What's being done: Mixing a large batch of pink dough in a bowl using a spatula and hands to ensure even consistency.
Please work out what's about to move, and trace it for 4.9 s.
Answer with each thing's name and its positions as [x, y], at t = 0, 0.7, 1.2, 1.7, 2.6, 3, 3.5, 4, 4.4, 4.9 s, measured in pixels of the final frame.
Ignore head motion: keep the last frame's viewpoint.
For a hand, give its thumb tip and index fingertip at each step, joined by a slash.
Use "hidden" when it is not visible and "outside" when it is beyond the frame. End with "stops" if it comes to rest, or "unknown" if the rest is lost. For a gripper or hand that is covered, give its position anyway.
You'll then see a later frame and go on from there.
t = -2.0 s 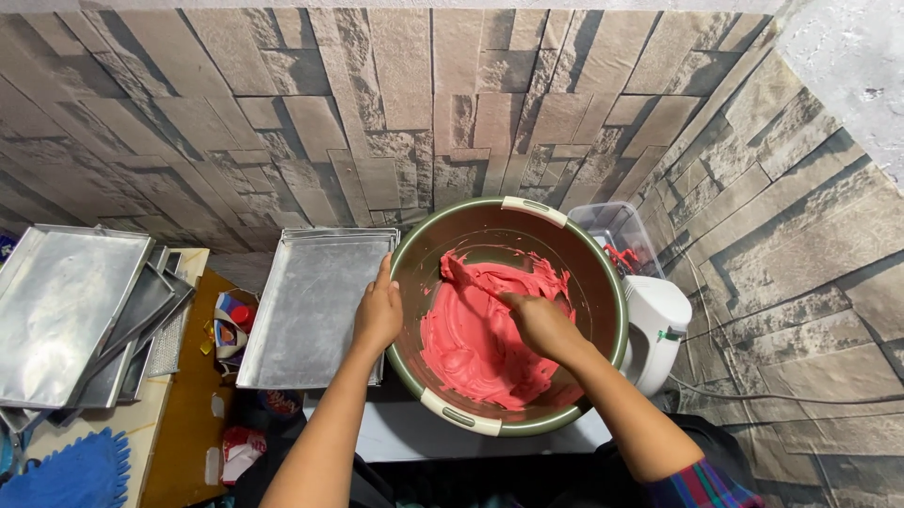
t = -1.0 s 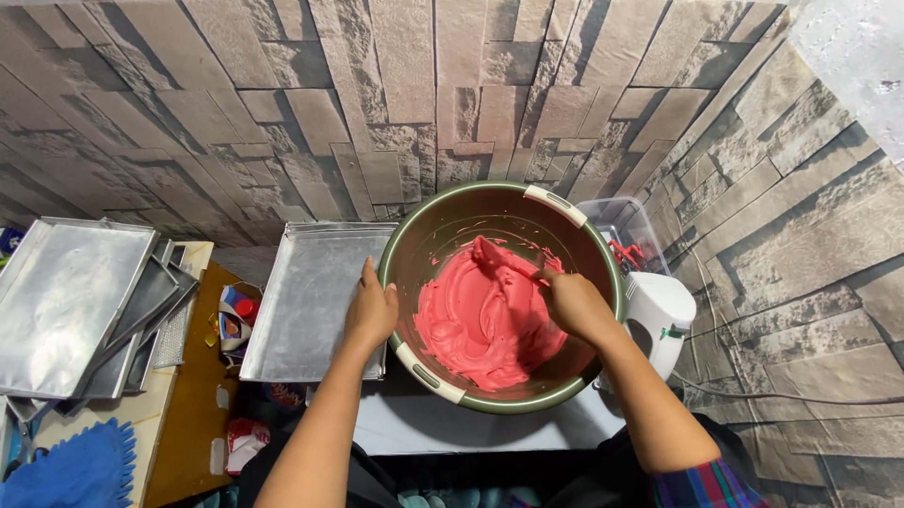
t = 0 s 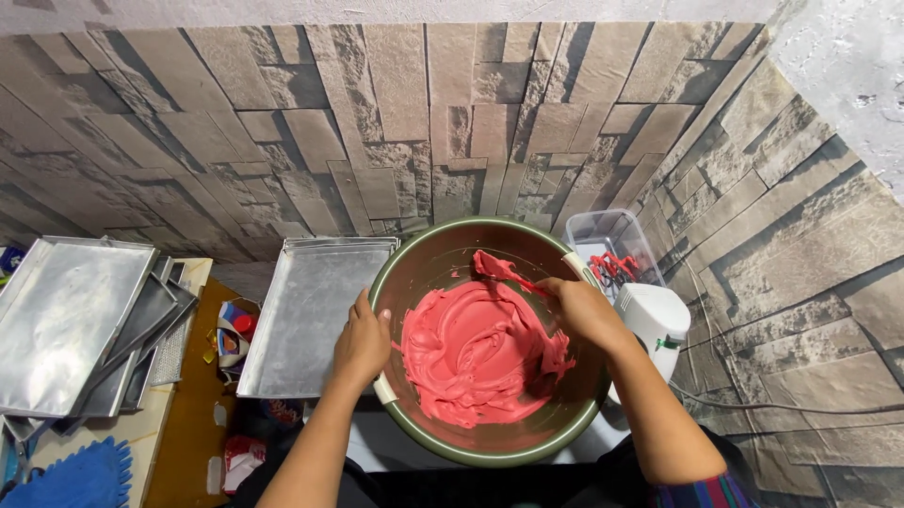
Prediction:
red spatula: [513, 277] [513, 273] [450, 302] [500, 285] [451, 306] [490, 278] [456, 333] [451, 328] [463, 328] [473, 298]
left hand: [383, 311]/[363, 290] [377, 317]/[365, 294] [378, 313]/[368, 285] [379, 311]/[370, 282] [388, 297]/[384, 267] [382, 309]/[376, 288] [383, 300]/[381, 277] [385, 295]/[382, 271] [386, 293]/[384, 272] [388, 290]/[389, 277]
right hand: [548, 301]/[539, 289] [551, 305]/[540, 292] [501, 327]/[488, 313] [533, 315]/[527, 303] [505, 326]/[490, 314] [530, 304]/[518, 290] [513, 344]/[497, 337] [497, 344]/[481, 335] [514, 341]/[497, 331] [509, 325]/[497, 312]

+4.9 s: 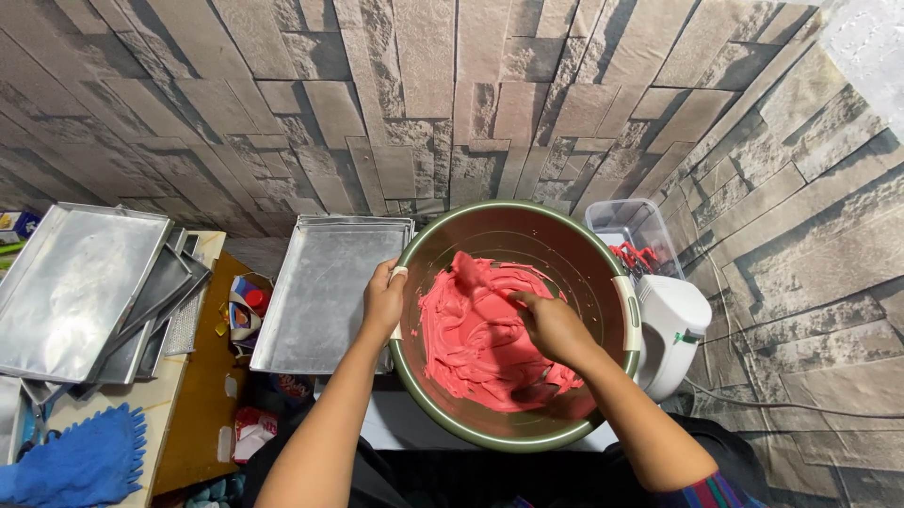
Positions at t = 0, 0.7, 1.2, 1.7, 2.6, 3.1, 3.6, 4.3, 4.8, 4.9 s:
large green mixing bowl: [514, 325] [514, 323] [515, 323] [516, 327] [521, 305] stops
red spatula: [489, 284] [495, 356] [565, 368] [471, 352] [520, 275] [499, 341] [554, 355] [513, 284] [512, 296] [495, 310]
left hand: [403, 272]/[404, 259] [403, 270]/[404, 255] [406, 268]/[403, 255] [406, 269]/[410, 247] stops
right hand: [524, 313]/[513, 299] [522, 366]/[510, 361] [596, 373]/[582, 367] [503, 361]/[495, 355] [549, 311]/[542, 302] [527, 344]/[520, 342] [575, 351]/[565, 346] [532, 300]/[524, 288] [533, 317]/[526, 308] [518, 324]/[511, 318]

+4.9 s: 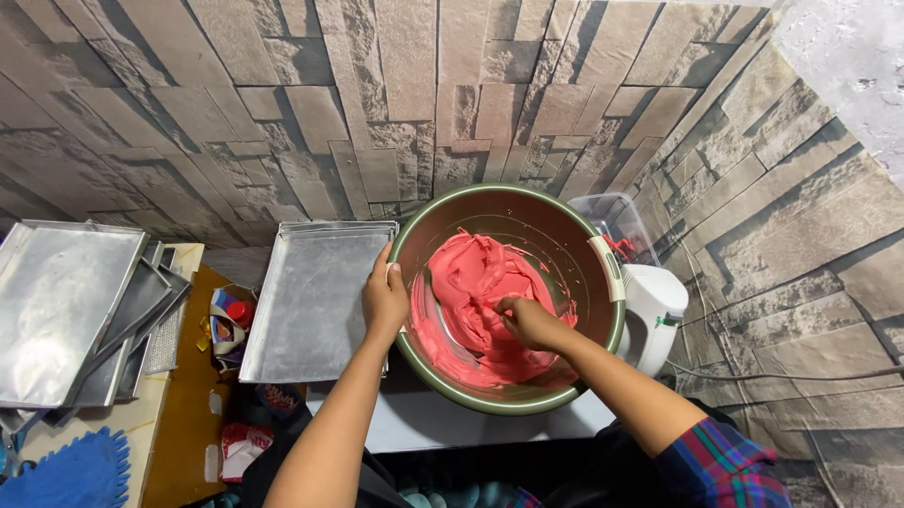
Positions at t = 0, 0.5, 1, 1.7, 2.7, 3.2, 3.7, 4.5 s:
red spatula: [482, 308] [551, 330] [477, 310] [551, 293] [512, 297] [554, 317] [476, 318] [484, 304]
right hand: [505, 319]/[498, 314] [580, 321]/[573, 322] [503, 316]/[497, 318] [561, 298]/[555, 292] [536, 323]/[531, 318] [583, 312]/[572, 313] [507, 321]/[497, 322] [517, 319]/[509, 316]

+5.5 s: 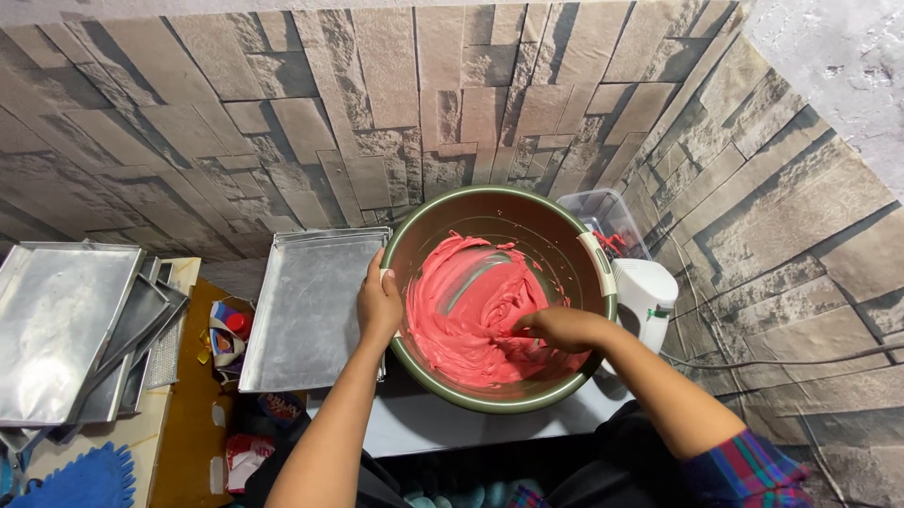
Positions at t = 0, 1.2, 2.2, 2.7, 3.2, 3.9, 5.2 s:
red spatula: [506, 334] [540, 310] [512, 279] [459, 285] [550, 350] [501, 279] [476, 303]
right hand: [531, 331]/[516, 332] [583, 326]/[561, 309] [555, 298]/[540, 287] [494, 296]/[487, 295] [568, 346]/[558, 348] [521, 293]/[512, 284] [509, 314]/[503, 314]

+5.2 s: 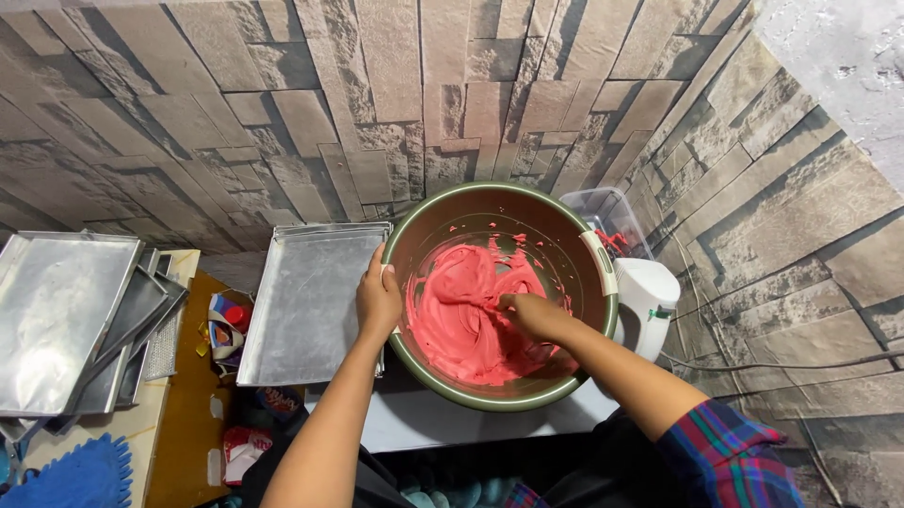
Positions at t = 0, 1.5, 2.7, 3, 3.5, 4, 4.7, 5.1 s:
red spatula: [477, 301] [522, 275] [533, 276] [521, 242] [523, 242] [543, 250] [472, 270] [508, 240]
right hand: [510, 313]/[504, 312] [560, 308]/[542, 291] [567, 295]/[553, 281] [567, 287]/[551, 262] [570, 294]/[556, 264] [579, 291]/[569, 270] [528, 300]/[506, 281] [553, 283]/[538, 256]

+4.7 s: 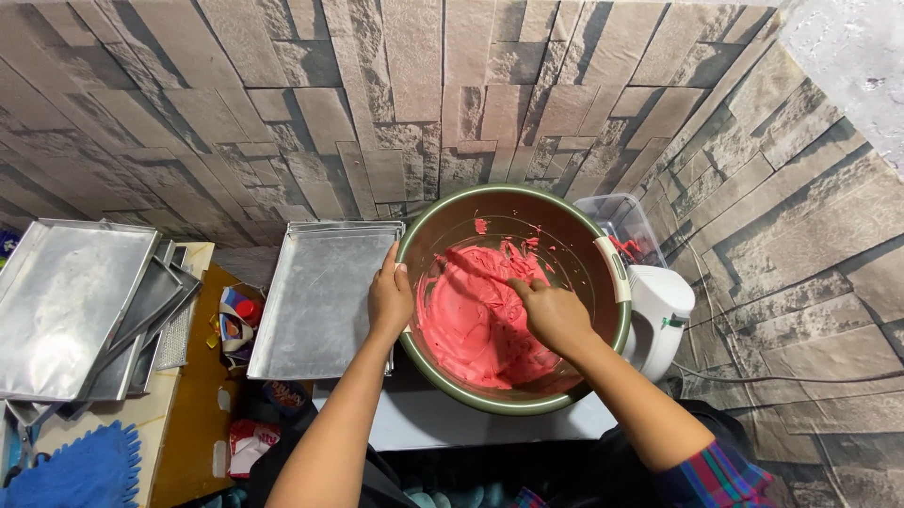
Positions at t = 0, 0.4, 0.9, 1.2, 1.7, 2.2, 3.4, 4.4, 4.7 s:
red spatula: [484, 272] [521, 244] [502, 272] [528, 247] [470, 282] [548, 356] [469, 287] [465, 308] [477, 282]
left hand: [402, 271]/[397, 244] [401, 270]/[397, 243] [402, 269]/[397, 242] [402, 269]/[397, 242] [401, 267]/[396, 243] [405, 277]/[399, 258] [404, 276]/[399, 258] stops
right hand: [539, 304]/[517, 284] [565, 288]/[550, 260] [547, 302]/[526, 283] [573, 285]/[559, 263] [537, 299]/[511, 290] [586, 336]/[569, 335] [518, 310]/[504, 299] [513, 325]/[494, 315] [520, 317]/[502, 295]

